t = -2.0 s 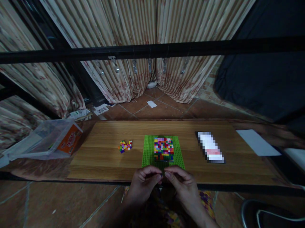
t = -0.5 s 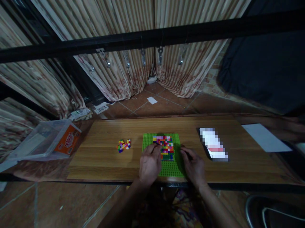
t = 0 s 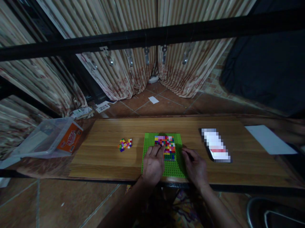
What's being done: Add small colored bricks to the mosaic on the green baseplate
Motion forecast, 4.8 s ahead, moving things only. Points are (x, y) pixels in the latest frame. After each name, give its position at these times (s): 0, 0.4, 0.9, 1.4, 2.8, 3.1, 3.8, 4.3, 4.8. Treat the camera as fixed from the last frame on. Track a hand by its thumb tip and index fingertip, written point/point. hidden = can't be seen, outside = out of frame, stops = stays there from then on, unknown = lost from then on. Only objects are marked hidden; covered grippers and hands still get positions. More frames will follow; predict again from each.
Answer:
left hand: (162, 154)/(166, 147) (162, 154)/(166, 148) (161, 154)/(166, 147) (162, 154)/(165, 145) (183, 152)/(171, 136) (185, 156)/(171, 135) (161, 147)/(156, 134) (155, 150)/(156, 142) (157, 146)/(157, 140)
right hand: (183, 152)/(181, 150) (183, 152)/(181, 150) (183, 152)/(181, 150) (184, 152)/(182, 149) (183, 152)/(180, 149) (184, 153)/(180, 150) (185, 152)/(183, 150) (162, 147)/(160, 146) (163, 146)/(161, 144)

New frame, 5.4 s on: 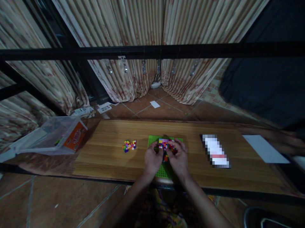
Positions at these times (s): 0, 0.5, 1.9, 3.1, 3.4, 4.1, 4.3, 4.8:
small white brick: hidden hidden hidden hidden hidden (146, 159) (153, 168) (165, 178)
left hand: (162, 148)/(159, 142) (162, 148)/(161, 143) (162, 156)/(161, 149) (131, 150)/(132, 149) (132, 152)/(132, 152) (145, 161)/(146, 159) (153, 169)/(153, 168) (166, 181)/(165, 178)
right hand: (169, 149)/(168, 143) (169, 148)/(167, 141) (176, 152)/(177, 144) (184, 158)/(183, 155) (184, 158)/(182, 154) (186, 158)/(183, 154) (180, 166)/(177, 160) (165, 181)/(165, 179)

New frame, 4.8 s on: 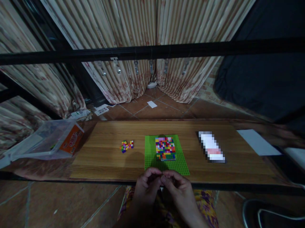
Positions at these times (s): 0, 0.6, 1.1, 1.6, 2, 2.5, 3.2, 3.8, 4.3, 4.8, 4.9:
small white brick: (162, 175) (162, 179) (172, 168) (173, 169) (169, 170) (165, 173) (166, 167) hidden hidden hidden hidden
left hand: (163, 178)/(162, 176) (163, 180)/(162, 179) (140, 162)/(144, 159) (132, 151)/(133, 147) (149, 164)/(150, 159) (167, 173)/(165, 172) (165, 168)/(167, 169) (159, 149)/(162, 148) (159, 149)/(162, 148) (158, 146)/(157, 144) (158, 146)/(157, 144)
right hand: (162, 179)/(162, 176) (163, 179)/(162, 181) (172, 170)/(172, 167) (173, 170)/(172, 167) (169, 171)/(169, 170) (167, 177)/(163, 172) (170, 170)/(167, 165) (186, 158)/(184, 155) (185, 159)/(182, 156) stops

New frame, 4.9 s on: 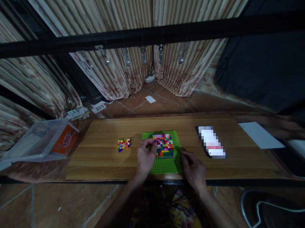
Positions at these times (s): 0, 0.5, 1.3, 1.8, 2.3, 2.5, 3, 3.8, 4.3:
left hand: (156, 144)/(155, 141) (156, 144)/(155, 141) (128, 150)/(130, 146) (127, 149)/(128, 147) (152, 149)/(154, 149) (155, 148)/(158, 148) (153, 148)/(156, 145) (154, 149)/(156, 148) (154, 147)/(156, 147)

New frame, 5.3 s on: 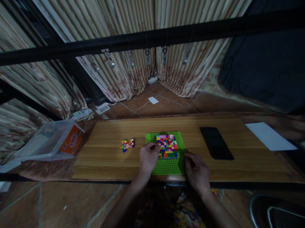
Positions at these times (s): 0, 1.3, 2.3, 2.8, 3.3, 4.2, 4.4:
left hand: (158, 146)/(160, 148) (123, 155)/(123, 152) (134, 155)/(137, 153) (145, 158)/(148, 157) (134, 154)/(137, 151) stops

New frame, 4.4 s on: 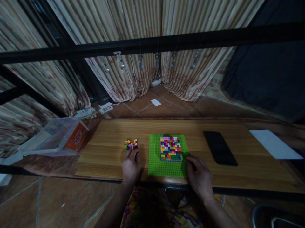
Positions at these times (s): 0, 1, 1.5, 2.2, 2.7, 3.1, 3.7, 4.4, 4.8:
left hand: (138, 154)/(140, 150) (160, 149)/(161, 145) (160, 149)/(162, 147) (159, 148)/(163, 146) (160, 147)/(162, 147) (161, 147)/(162, 146) (161, 147)/(162, 148) (160, 147)/(161, 145) (161, 147)/(162, 140)

